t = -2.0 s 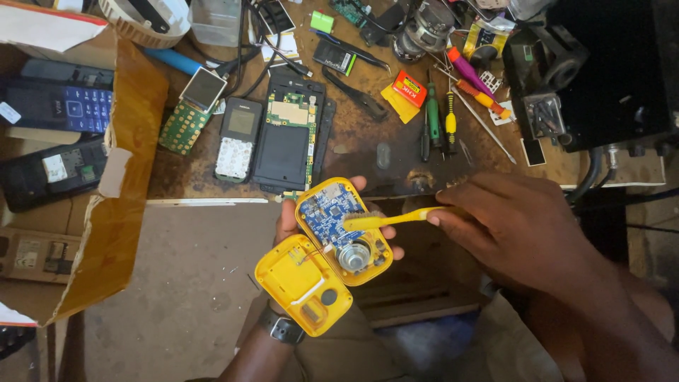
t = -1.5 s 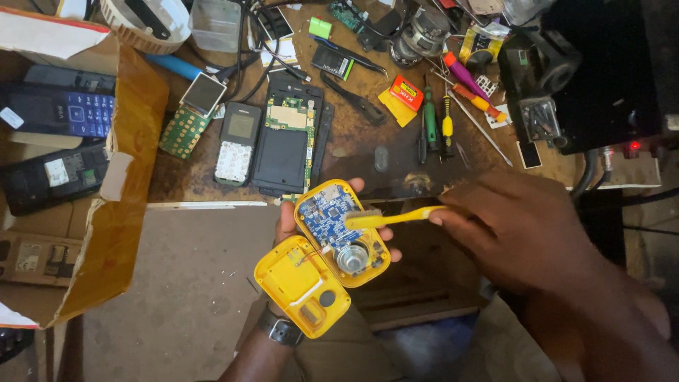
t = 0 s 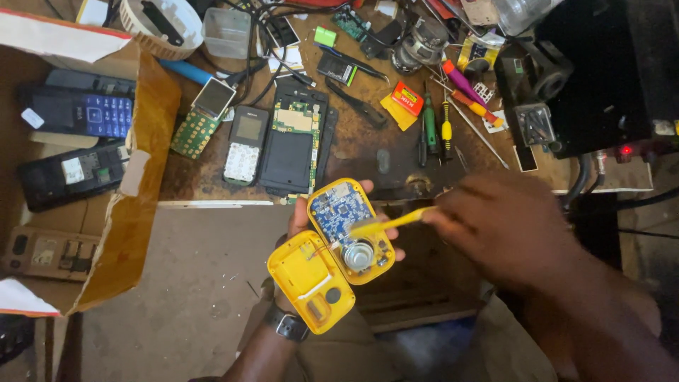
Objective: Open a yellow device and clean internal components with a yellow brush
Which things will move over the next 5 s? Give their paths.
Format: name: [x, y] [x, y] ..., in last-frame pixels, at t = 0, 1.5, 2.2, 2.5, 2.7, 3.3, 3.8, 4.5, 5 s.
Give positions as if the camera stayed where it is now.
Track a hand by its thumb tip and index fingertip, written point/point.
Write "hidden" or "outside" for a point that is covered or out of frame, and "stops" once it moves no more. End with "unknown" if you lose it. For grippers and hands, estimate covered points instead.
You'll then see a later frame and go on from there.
yellow device with open casing: [332, 251] [318, 242] [309, 240] [314, 241] [316, 239] [319, 243] [320, 247] [313, 247] [314, 247]
yellow toothbrush: [397, 222] [364, 223] [339, 217] [340, 218] [359, 197] [369, 200] [366, 203] [374, 208] [372, 216]
left hand: [298, 200]/[370, 188] [275, 198]/[337, 172] [263, 193]/[330, 166] [274, 192]/[337, 169] [274, 188]/[339, 168] [282, 190]/[351, 174] [288, 190]/[358, 179] [276, 194]/[351, 180] [277, 193]/[355, 180]
right hand: [430, 220]/[445, 214] [399, 242]/[415, 241] [368, 229]/[380, 235] [372, 232]/[387, 238] [393, 220]/[400, 224] [402, 219]/[411, 209] [403, 221]/[413, 222] [414, 222]/[423, 218] [411, 228]/[417, 223]

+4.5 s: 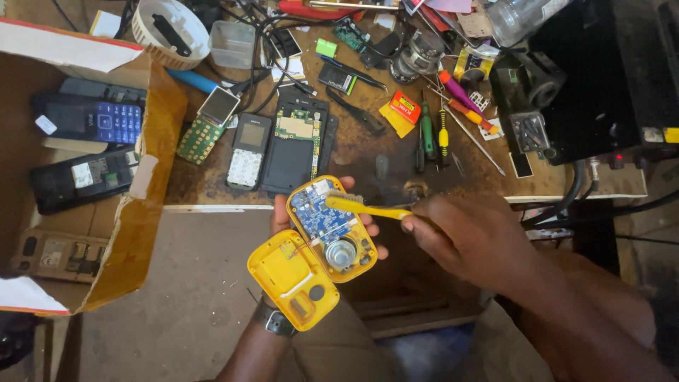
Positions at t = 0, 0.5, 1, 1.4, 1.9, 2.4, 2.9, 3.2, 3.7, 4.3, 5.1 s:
yellow toothbrush: [373, 210] [371, 218] [366, 225] [366, 226] [368, 224] [370, 224] [371, 222] [372, 223] [370, 222] [372, 217] [387, 230]
left hand: [278, 197]/[351, 183] [279, 195]/[354, 183] [280, 196]/[356, 184] [282, 198]/[357, 186] [280, 198]/[357, 186] [282, 194]/[357, 186] [283, 195]/[357, 184] [285, 193]/[356, 182] [290, 197]/[363, 186] stops
right hand: [412, 223]/[420, 220] [409, 230]/[415, 225] [400, 237]/[407, 226] [400, 238]/[406, 227] [403, 236]/[409, 226] [405, 236]/[411, 227] [407, 236]/[405, 217] [406, 238]/[403, 217] [407, 237]/[404, 217] [408, 233]/[405, 217] [426, 233]/[427, 227]

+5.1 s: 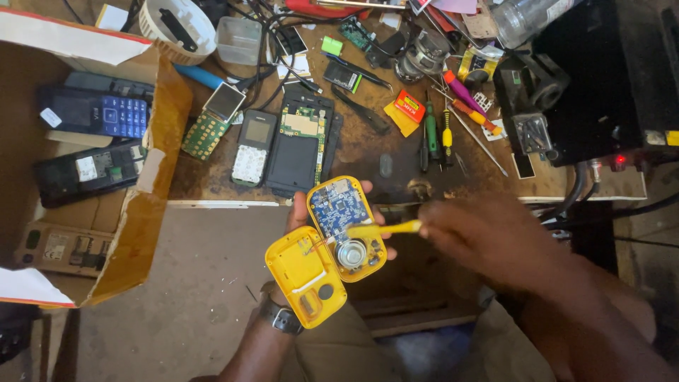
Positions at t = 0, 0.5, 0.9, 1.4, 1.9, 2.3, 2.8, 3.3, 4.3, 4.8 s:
yellow toothbrush: [390, 229] [388, 213] [390, 200] [361, 238] [366, 234] [356, 213] [374, 195] [388, 184] [393, 198] [398, 181]
left hand: [298, 194]/[369, 187] [298, 195]/[373, 191] [301, 196]/[376, 195] [300, 195]/[371, 190] [294, 195]/[366, 185] [306, 195]/[372, 181] [307, 197]/[369, 186] [300, 194]/[367, 192] [289, 190]/[348, 176] [290, 195]/[356, 194]
right hand: [429, 233]/[430, 226] [428, 220]/[430, 217] [429, 218]/[425, 213] [402, 239]/[406, 236] [403, 239]/[406, 229] [397, 218]/[398, 220] [415, 204]/[416, 196] [423, 195]/[428, 187] [427, 211]/[427, 211] [431, 199]/[438, 198]

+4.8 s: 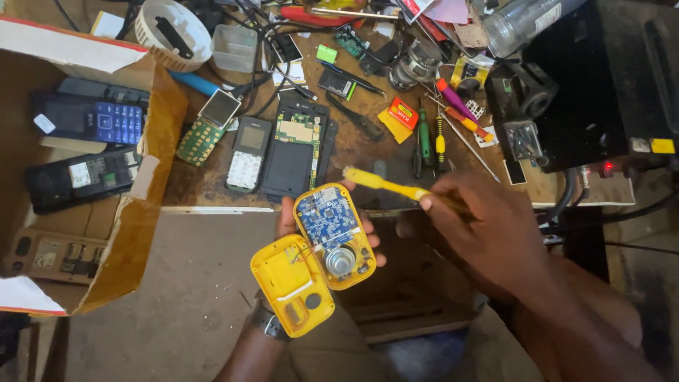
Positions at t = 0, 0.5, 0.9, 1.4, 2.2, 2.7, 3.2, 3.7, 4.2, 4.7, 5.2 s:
yellow device with open casing: [315, 256] [317, 258] [324, 266] [325, 265] [316, 255] [315, 257] [309, 251] stops
yellow toothbrush: [393, 187] [390, 200] [386, 204] [407, 195] [398, 198] [377, 234] [381, 224] [379, 232] [396, 210] [381, 227] [384, 225]
left hand: [286, 201]/[351, 199] [291, 199]/[358, 187] [304, 205]/[377, 228] [307, 204]/[375, 227] [292, 197]/[353, 186] [290, 197]/[350, 185] [277, 197]/[339, 183] [271, 201]/[333, 187] [272, 202]/[336, 188] [270, 202]/[334, 188] [266, 203]/[332, 186]
right hand: [425, 205]/[431, 204] [422, 217]/[430, 215] [422, 213]/[425, 220] [438, 208]/[442, 208] [433, 213]/[440, 211] [415, 233]/[429, 236] [414, 230]/[424, 226] [411, 236]/[429, 232] [432, 219]/[442, 216] [416, 236]/[429, 229] [418, 231]/[429, 226]

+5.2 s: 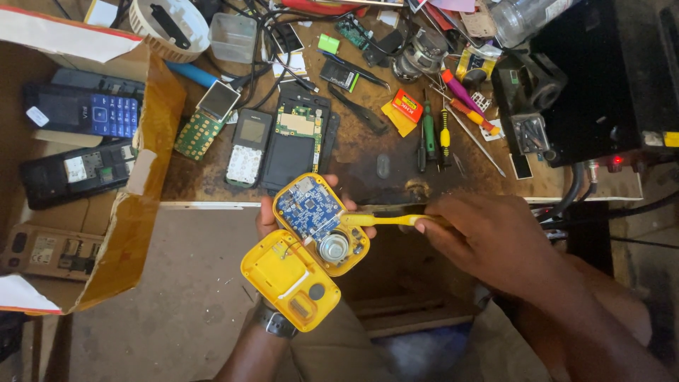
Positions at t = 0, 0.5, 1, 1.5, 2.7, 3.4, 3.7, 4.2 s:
yellow toothbrush: [387, 221] [385, 223] [386, 225] [385, 228] [385, 230] [389, 217] [395, 199] [395, 198]
right hand: [422, 227]/[433, 222] [420, 230]/[430, 223] [420, 233]/[429, 224] [420, 235]/[425, 225] [422, 235]/[422, 221] [425, 228]/[427, 209] [431, 214]/[436, 199] [431, 213]/[435, 195]

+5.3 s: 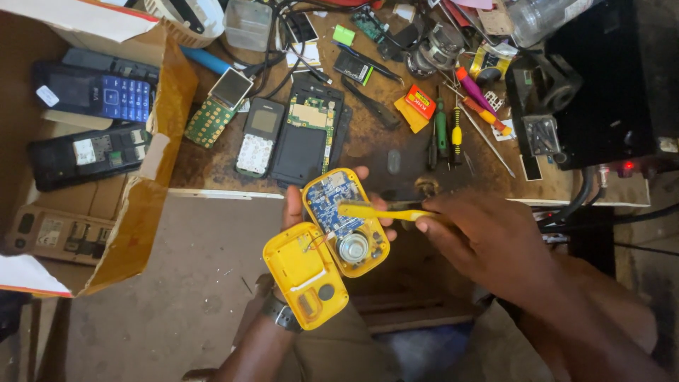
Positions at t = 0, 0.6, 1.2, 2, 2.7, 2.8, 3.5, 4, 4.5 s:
yellow device with open casing: [327, 244] [328, 243] [328, 240] [322, 241] [318, 240] [315, 236] [314, 240] [310, 238] [304, 234]
yellow toothbrush: [387, 214] [353, 254] [342, 246] [368, 264] [343, 260] [347, 261] [334, 256] [335, 263] [346, 268]
left hand: [291, 188]/[365, 174] [298, 187]/[361, 178] [298, 184]/[360, 174] [277, 188]/[337, 165] [299, 204]/[330, 169] [294, 200]/[325, 167] [290, 200]/[322, 168] [286, 200]/[318, 166] [278, 197]/[313, 162]
right hand: [423, 228]/[427, 208] [387, 262]/[388, 246] [381, 256]/[390, 244] [401, 273]/[419, 270] [374, 281]/[394, 283] [380, 283]/[400, 284] [358, 280]/[376, 292] [363, 289]/[385, 295] [379, 289]/[397, 286]

